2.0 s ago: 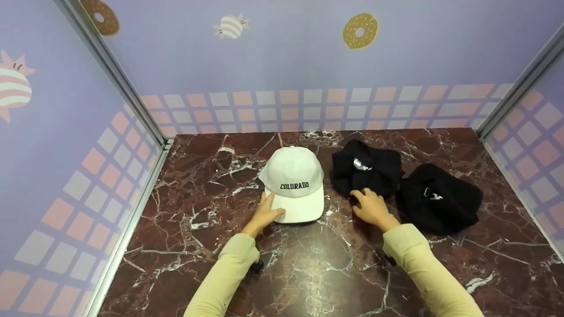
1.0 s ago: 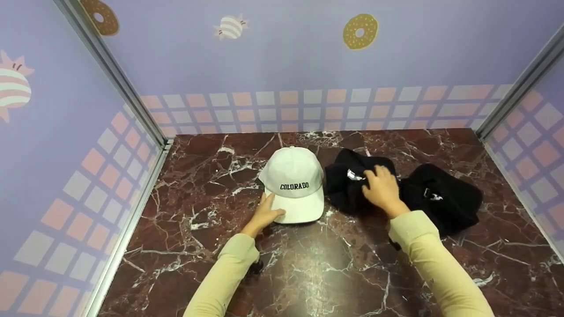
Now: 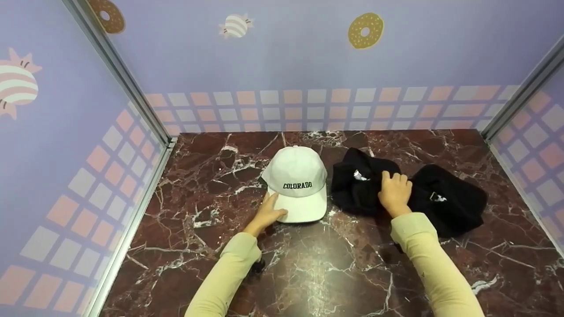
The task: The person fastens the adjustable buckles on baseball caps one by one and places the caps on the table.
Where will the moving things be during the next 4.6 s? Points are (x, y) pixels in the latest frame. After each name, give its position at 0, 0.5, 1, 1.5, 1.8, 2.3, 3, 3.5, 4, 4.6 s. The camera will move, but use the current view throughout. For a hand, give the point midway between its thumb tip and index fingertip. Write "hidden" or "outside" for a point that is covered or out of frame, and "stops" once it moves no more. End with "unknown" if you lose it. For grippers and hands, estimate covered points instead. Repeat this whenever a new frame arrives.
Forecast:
black baseball cap with white R: (365, 181) (363, 181) (360, 182) (359, 182) (359, 182) (358, 183) (357, 186) (358, 188) stops
left hand: (281, 196) (279, 198) (280, 199) (281, 190) (300, 181) (326, 174) (339, 174) (332, 178) (329, 181) (326, 188)
right hand: (381, 180) (382, 170) (384, 172) (382, 177) (381, 179) (377, 186) (373, 191) (364, 193) (344, 200) (345, 197)

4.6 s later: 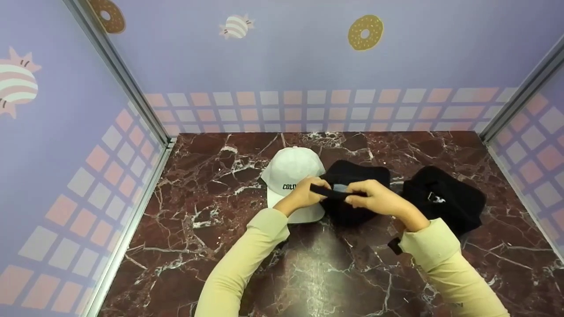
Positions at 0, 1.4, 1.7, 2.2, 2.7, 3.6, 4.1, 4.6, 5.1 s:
black baseball cap with white R: (355, 193) (351, 208) stops
left hand: (326, 189) (314, 187) (312, 195) (315, 195) (315, 195) (313, 190) (315, 194) stops
right hand: (344, 198) (352, 181) (352, 180) (351, 182) (349, 183) (349, 180) (341, 189) (337, 192) (335, 193)

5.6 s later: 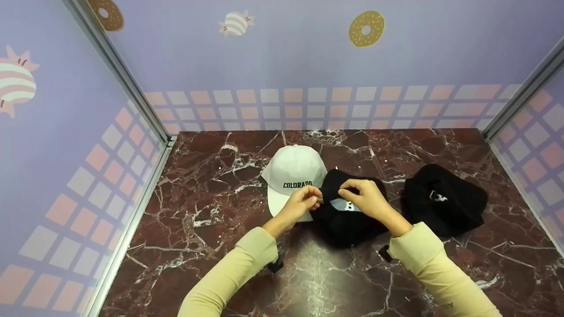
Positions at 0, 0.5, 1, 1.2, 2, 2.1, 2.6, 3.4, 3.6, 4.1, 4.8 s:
right hand: (336, 189) (330, 193) (330, 195) (330, 193) (325, 195) (325, 195) (329, 191) (331, 193) (338, 193) (336, 191) (319, 196)

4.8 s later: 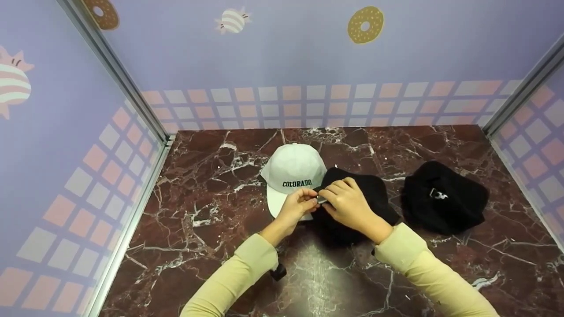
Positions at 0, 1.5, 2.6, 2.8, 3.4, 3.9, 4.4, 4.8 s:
left hand: (314, 194) (299, 193) (300, 186) (314, 187) (329, 204) (325, 210) (323, 209) (314, 209)
right hand: (319, 195) (329, 200) (332, 203) (332, 199) (332, 200) (334, 201) (348, 207) (362, 215)

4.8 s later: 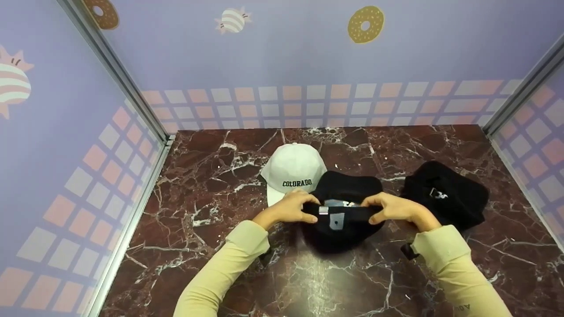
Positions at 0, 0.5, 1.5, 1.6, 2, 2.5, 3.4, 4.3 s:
black baseball cap with white R: (344, 211) (342, 217) (344, 221) (344, 218) (341, 209) (339, 196) (337, 221) (337, 230)
left hand: (315, 209) (311, 206) (307, 191) (306, 188) (304, 179) (294, 172) (295, 194) (304, 190)
right hand: (362, 215) (370, 217) (372, 188) (374, 188) (376, 185) (375, 170) (362, 193) (352, 185)

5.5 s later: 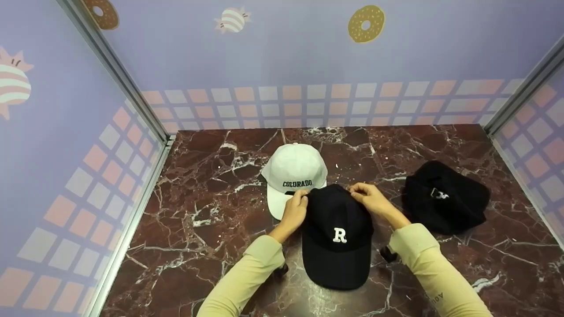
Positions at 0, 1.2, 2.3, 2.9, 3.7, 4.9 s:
black baseball cap with white R: (337, 234) (331, 243) (337, 248) (336, 247) (339, 254) (340, 250)
left hand: (304, 192) (302, 198) (299, 215) (303, 210) (329, 205) (326, 193)
right hand: (347, 190) (350, 193) (364, 213) (358, 205) (351, 205) (338, 197)

